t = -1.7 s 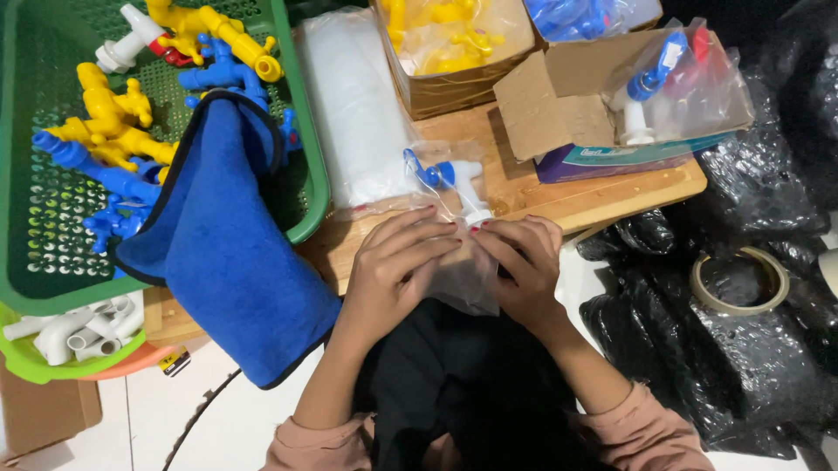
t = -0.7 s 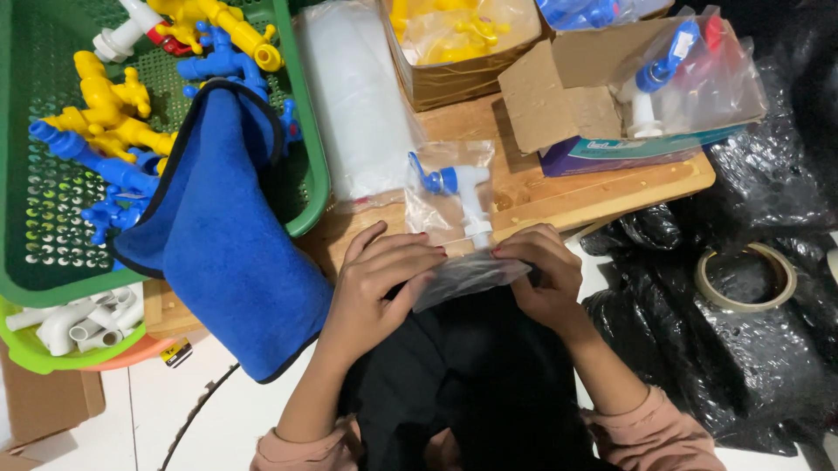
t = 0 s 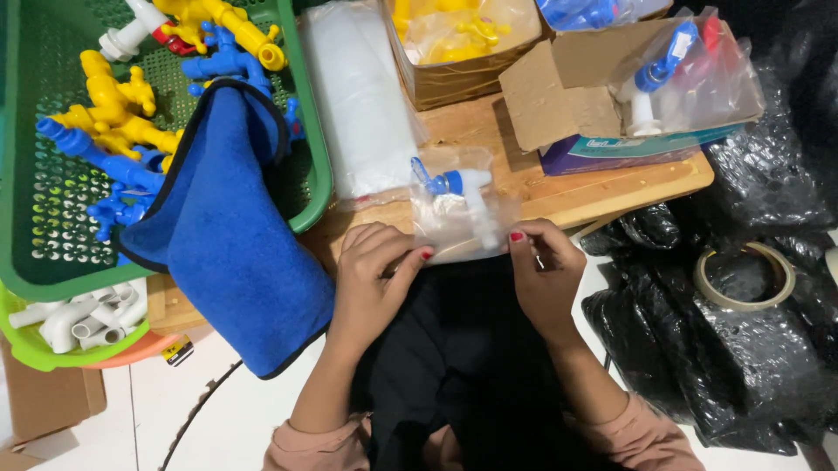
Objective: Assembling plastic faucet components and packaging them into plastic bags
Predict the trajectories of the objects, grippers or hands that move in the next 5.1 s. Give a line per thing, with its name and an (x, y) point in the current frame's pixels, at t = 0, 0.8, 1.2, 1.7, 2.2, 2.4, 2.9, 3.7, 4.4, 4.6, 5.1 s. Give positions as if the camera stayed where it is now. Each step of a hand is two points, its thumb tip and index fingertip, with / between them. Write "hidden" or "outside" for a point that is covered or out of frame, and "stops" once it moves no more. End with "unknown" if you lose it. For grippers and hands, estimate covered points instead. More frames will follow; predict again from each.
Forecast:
blue and white faucet in clear plastic bag: (462, 204) (469, 203) (467, 205) (457, 207) (457, 207) (455, 207) (450, 212) (468, 211) (698, 55) (682, 53) (668, 58)
left hand: (431, 250)/(425, 254) (441, 247)/(448, 247) (436, 230)/(436, 236) (421, 220)/(422, 229) (423, 224)/(416, 235) (421, 228)/(412, 242) (413, 229)/(393, 213) (471, 208)/(450, 176) (614, 47)/(599, 50) (624, 40)/(622, 27) (624, 1)/outside
right hand: (518, 228)/(508, 236) (539, 233)/(529, 234) (520, 212)/(515, 220) (505, 209)/(505, 215) (507, 210)/(507, 212) (504, 215)/(492, 211) (517, 210)/(500, 196) (480, 234)/(476, 220) (758, 51)/(766, 30) (739, 46)/(736, 31) (722, 47)/(713, 30)

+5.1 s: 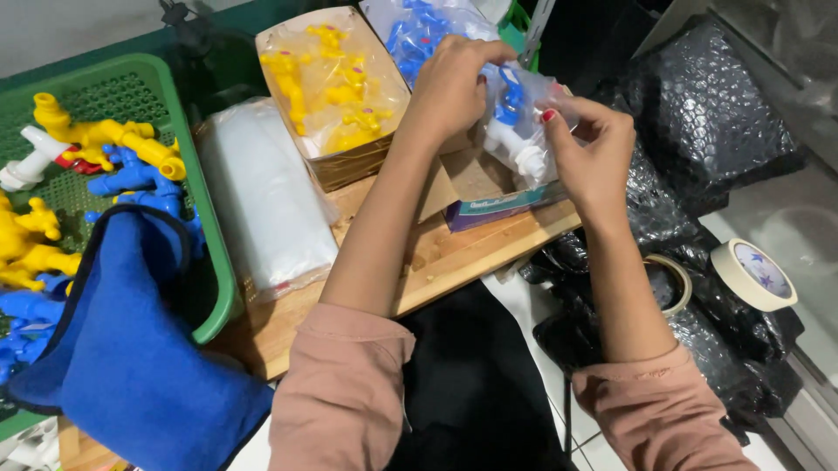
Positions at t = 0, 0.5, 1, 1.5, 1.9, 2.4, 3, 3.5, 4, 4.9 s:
blue and white faucet in clear plastic bag: (517, 123) (519, 116) (505, 138) (499, 146) (500, 146) (499, 147) (405, 184) (196, 266) stops
white faucet with red handle: (48, 154) (48, 154) (48, 154) (48, 154) (48, 154) (48, 154) (48, 154) (48, 154) (48, 154) (65, 167)
left hand: (471, 83)/(512, 55) (502, 64)/(517, 41) (500, 92)/(519, 90) (502, 101)/(508, 95) (513, 93)/(515, 79) (507, 96)/(529, 92) (543, 88)/(542, 44) outside outside (15, 180)/(9, 171)
right hand: (551, 113)/(540, 101) (552, 115)/(542, 102) (538, 161)/(535, 148) (536, 156)/(544, 153) (546, 131)/(551, 135) (555, 119)/(558, 121) (417, 154)/(434, 137) outside outside (24, 158)/(2, 137)

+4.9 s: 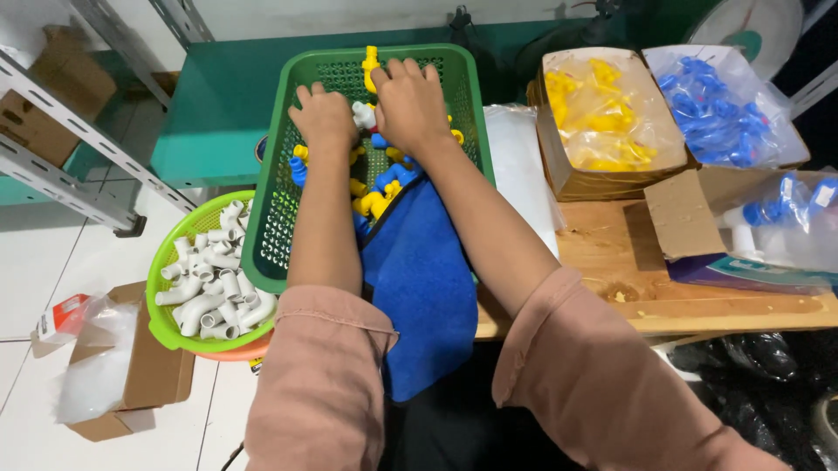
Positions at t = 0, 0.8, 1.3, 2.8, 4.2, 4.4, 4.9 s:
white faucet with red handle: (363, 115) (379, 81) (513, 142) (555, 277) (570, 312) (571, 303) (560, 293)
white plastic ring nut: hidden hidden (525, 129) (610, 284) (631, 306) (633, 316) (630, 295)
left hand: (340, 114)/(336, 106) (377, 89)/(369, 57) (567, 177)/(496, 13) (586, 280)/(568, 275) (614, 324)/(598, 302) (612, 315)/(598, 304) (597, 302)/(587, 289)
right hand: (382, 102)/(379, 83) (460, 86)/(447, 77) (508, 199)/(545, 103) (615, 275)/(589, 282) (623, 280)/(622, 310) (630, 294)/(623, 318) (662, 280)/(607, 294)

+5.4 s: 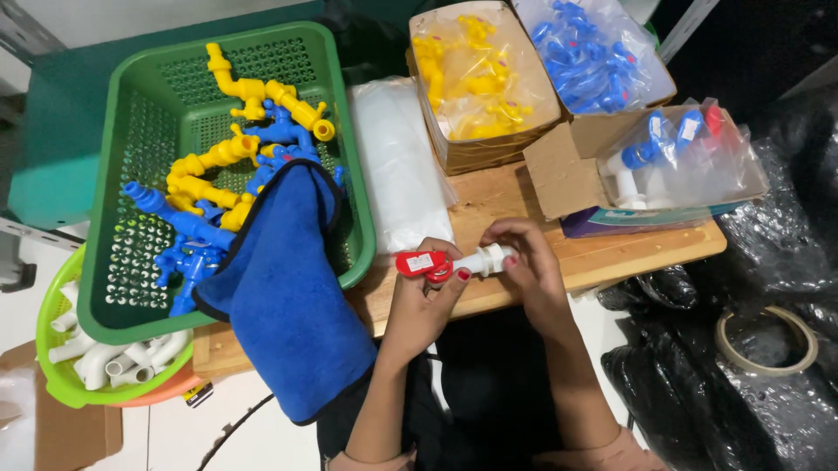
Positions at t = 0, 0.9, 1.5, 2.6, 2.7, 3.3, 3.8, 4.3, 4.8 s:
left hand: (468, 271)/(460, 262) (462, 267)/(456, 256) (460, 266)/(458, 255) (463, 267)/(456, 257) (457, 264)/(454, 254) (462, 266)/(456, 253) (450, 260)/(448, 251) stops
right hand: (509, 253)/(494, 230) (495, 265)/(484, 246) (494, 268)/(485, 249) (488, 259)/(479, 247) (495, 247)/(474, 246) (499, 260)/(478, 244) (509, 244)/(481, 246) (498, 259)/(489, 243) (491, 254)/(475, 251)

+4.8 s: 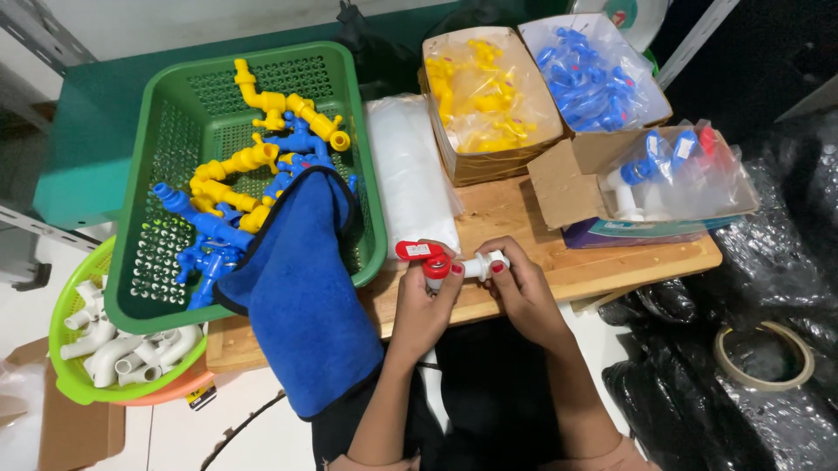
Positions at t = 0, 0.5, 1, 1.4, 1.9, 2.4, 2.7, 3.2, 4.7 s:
right hand: (494, 260)/(478, 257) (495, 260)/(479, 259) (494, 259)/(477, 256) (492, 258)/(474, 257) (500, 255)/(474, 267) (496, 269)/(474, 253) (497, 277)/(478, 243) (496, 266)/(472, 272) (485, 277)/(482, 238)

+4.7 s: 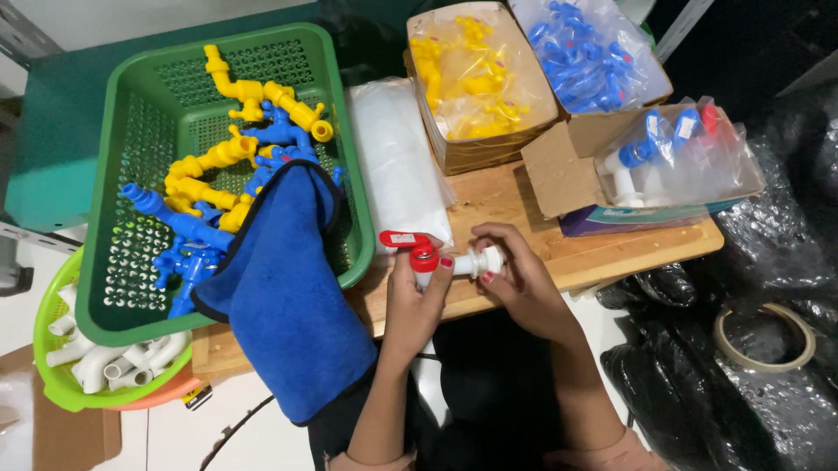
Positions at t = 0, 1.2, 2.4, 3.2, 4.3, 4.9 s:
white faucet with red handle: (431, 260) (430, 258) (428, 258) (448, 268) stops
white plastic ring nut: (491, 260) (493, 263) (474, 228) stops
left hand: (445, 258)/(439, 248) (445, 252)/(438, 244) (445, 254)/(437, 245) (464, 268)/(449, 251) (453, 258)/(437, 239) (462, 263)/(440, 241)
right hand: (480, 271)/(476, 230) (488, 272)/(493, 253) (502, 263)/(490, 225) (478, 298)/(491, 277) (476, 293)/(489, 272) (479, 290)/(491, 288)

